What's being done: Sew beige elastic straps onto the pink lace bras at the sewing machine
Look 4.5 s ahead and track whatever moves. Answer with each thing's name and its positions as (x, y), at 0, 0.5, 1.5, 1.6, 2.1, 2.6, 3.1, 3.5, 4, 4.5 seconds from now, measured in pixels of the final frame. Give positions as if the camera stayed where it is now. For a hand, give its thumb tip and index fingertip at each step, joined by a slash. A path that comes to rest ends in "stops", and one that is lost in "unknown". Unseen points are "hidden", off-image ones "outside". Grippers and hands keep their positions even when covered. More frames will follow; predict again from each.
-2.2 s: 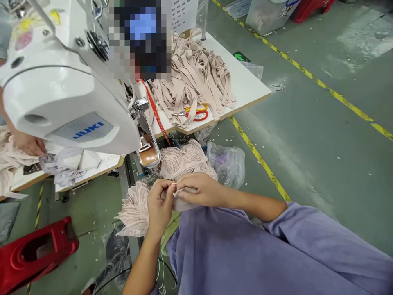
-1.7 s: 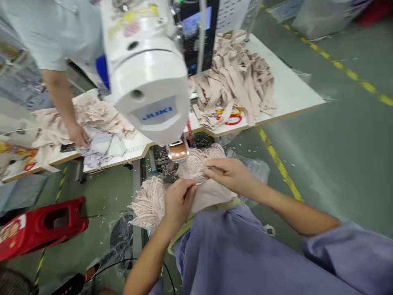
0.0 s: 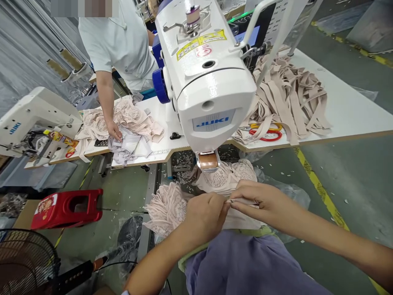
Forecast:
pink lace bra: (243, 218) (242, 215) (245, 209) (245, 207) (233, 181) (226, 181) (231, 174) (234, 171) (235, 167) (238, 167)
beige elastic strap: (241, 202) (240, 197) (243, 191) (241, 188) (216, 157) (218, 156) (216, 156) hidden hidden hidden
left hand: (227, 204)/(223, 207) (226, 200)/(223, 203) (228, 193)/(226, 197) (226, 190)/(224, 195) (198, 170)/(210, 162) (198, 167)/(206, 160) (202, 167)/(210, 160) (207, 167)/(210, 155) (208, 163)/(209, 157) (209, 163)/(211, 155)
right hand: (230, 202)/(231, 206) (231, 198)/(230, 201) (238, 192)/(235, 194) (237, 188)/(235, 192) (219, 158)/(226, 163) (219, 159)/(213, 157) (223, 164)/(219, 149) (224, 151)/(212, 145) stops

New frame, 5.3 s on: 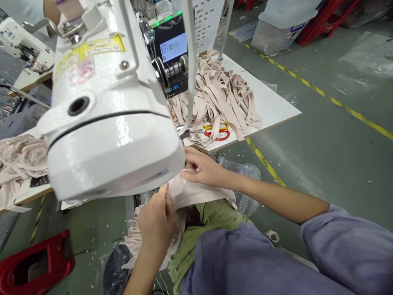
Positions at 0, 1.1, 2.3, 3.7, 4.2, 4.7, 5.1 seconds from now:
pink lace bra: (198, 193) (190, 241) (208, 250) hidden hidden (266, 233) (231, 247)
beige elastic strap: hidden (179, 212) hidden hidden hidden (203, 224) (204, 223)
left hand: (165, 196)/(165, 184) (166, 218)/(171, 222) (181, 224)/(187, 239) unknown
right hand: (183, 174)/(172, 163) (171, 223)/(173, 220) (204, 155)/(198, 150) (205, 160)/(201, 161) unknown

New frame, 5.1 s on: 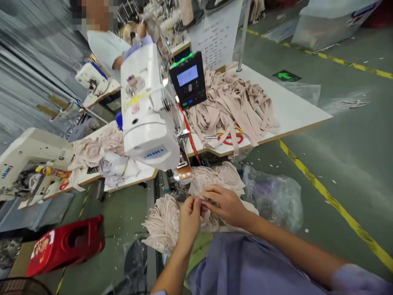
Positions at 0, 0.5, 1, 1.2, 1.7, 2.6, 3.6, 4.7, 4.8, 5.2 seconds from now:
pink lace bra: (221, 220) (220, 208) (222, 208) (229, 207) (227, 209) (225, 206) (212, 213) (199, 209) (199, 209) (207, 209)
red and yellow scissors: (229, 136) (229, 136) (229, 136) (229, 136) (229, 136) (229, 136) (232, 208) (209, 207) (210, 207) (227, 175)
beige elastic strap: (203, 201) (203, 195) (198, 203) (205, 200) (199, 201) (199, 200) (190, 201) (186, 198) (185, 198) hidden
left hand: (199, 194)/(202, 204) (198, 192)/(202, 201) (198, 195)/(198, 207) (200, 197)/(202, 207) (198, 199)/(200, 209) (197, 199)/(200, 205) (187, 194)/(192, 198) (185, 195)/(188, 201) (185, 195)/(187, 202) (180, 199)/(181, 195)
right hand: (205, 200)/(202, 195) (204, 196)/(200, 191) (218, 145)/(214, 142) (219, 132)/(216, 132) (221, 101)/(220, 104) unknown

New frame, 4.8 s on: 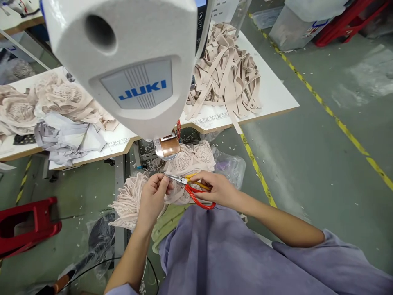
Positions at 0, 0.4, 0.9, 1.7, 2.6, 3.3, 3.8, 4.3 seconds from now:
pink lace bra: (184, 192) (192, 190) (190, 198) (196, 168) (188, 152) (183, 154) (183, 155) (187, 153)
red and yellow scissors: (194, 188) (214, 154) (217, 109) stops
beige elastic strap: (168, 180) hidden hidden (184, 138) hidden hidden hidden hidden
left hand: (169, 177)/(171, 184) (161, 181)/(162, 176) (156, 180)/(159, 181) (174, 157)/(175, 162) (166, 153)/(166, 145) (159, 155)/(159, 149) (160, 155)/(163, 152) (164, 153)/(166, 151)
right hand: (195, 194)/(190, 182) (215, 157)/(214, 149) (197, 178)/(192, 175) (182, 138)/(188, 139) (170, 123)/(171, 124) (166, 126)/(167, 128) (167, 127)/(168, 129) (172, 123)/(172, 126)

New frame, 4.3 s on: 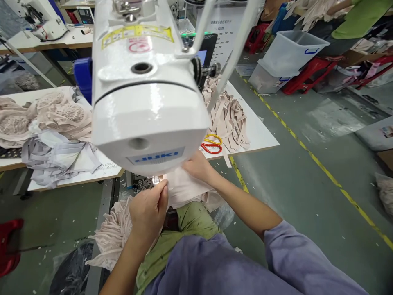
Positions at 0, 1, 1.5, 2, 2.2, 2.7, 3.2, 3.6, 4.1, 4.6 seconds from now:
pink lace bra: (186, 188) (188, 227) (203, 231) (180, 215) (215, 227) (212, 234) (209, 242) (206, 249) (200, 242) (208, 235)
beige elastic strap: hidden (219, 238) (200, 259) (118, 193) hidden hidden hidden hidden hidden hidden
beige elastic strap: hidden hidden hidden hidden hidden hidden (262, 145) (270, 185) (218, 216) (192, 212)
left hand: (163, 188)/(165, 183) (170, 221)/(174, 222) (195, 264)/(188, 284) (136, 194)/(130, 204) (211, 221)/(202, 206) unknown
right hand: (173, 157)/(172, 158) (187, 253)/(185, 255) (202, 214)/(198, 209) (219, 205)/(218, 208) (216, 212)/(209, 211) (244, 81)/(241, 86) (260, 145)/(266, 148) (262, 177)/(259, 177) (218, 213)/(209, 213) (191, 213)/(188, 216)

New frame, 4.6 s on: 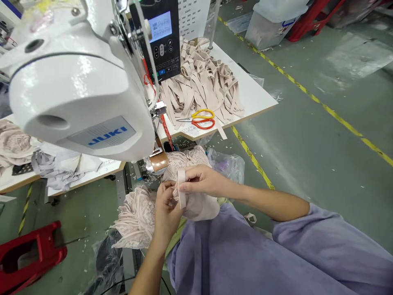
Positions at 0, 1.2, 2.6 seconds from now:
pink lace bra: (198, 203) (174, 179) (176, 176)
beige elastic strap: (182, 187) (163, 159) (157, 158)
left hand: (184, 193)/(184, 197) (157, 168)/(161, 160) (152, 170)/(155, 166)
right hand: (178, 187)/(179, 191) (155, 142)/(155, 141) (152, 141)/(153, 138)

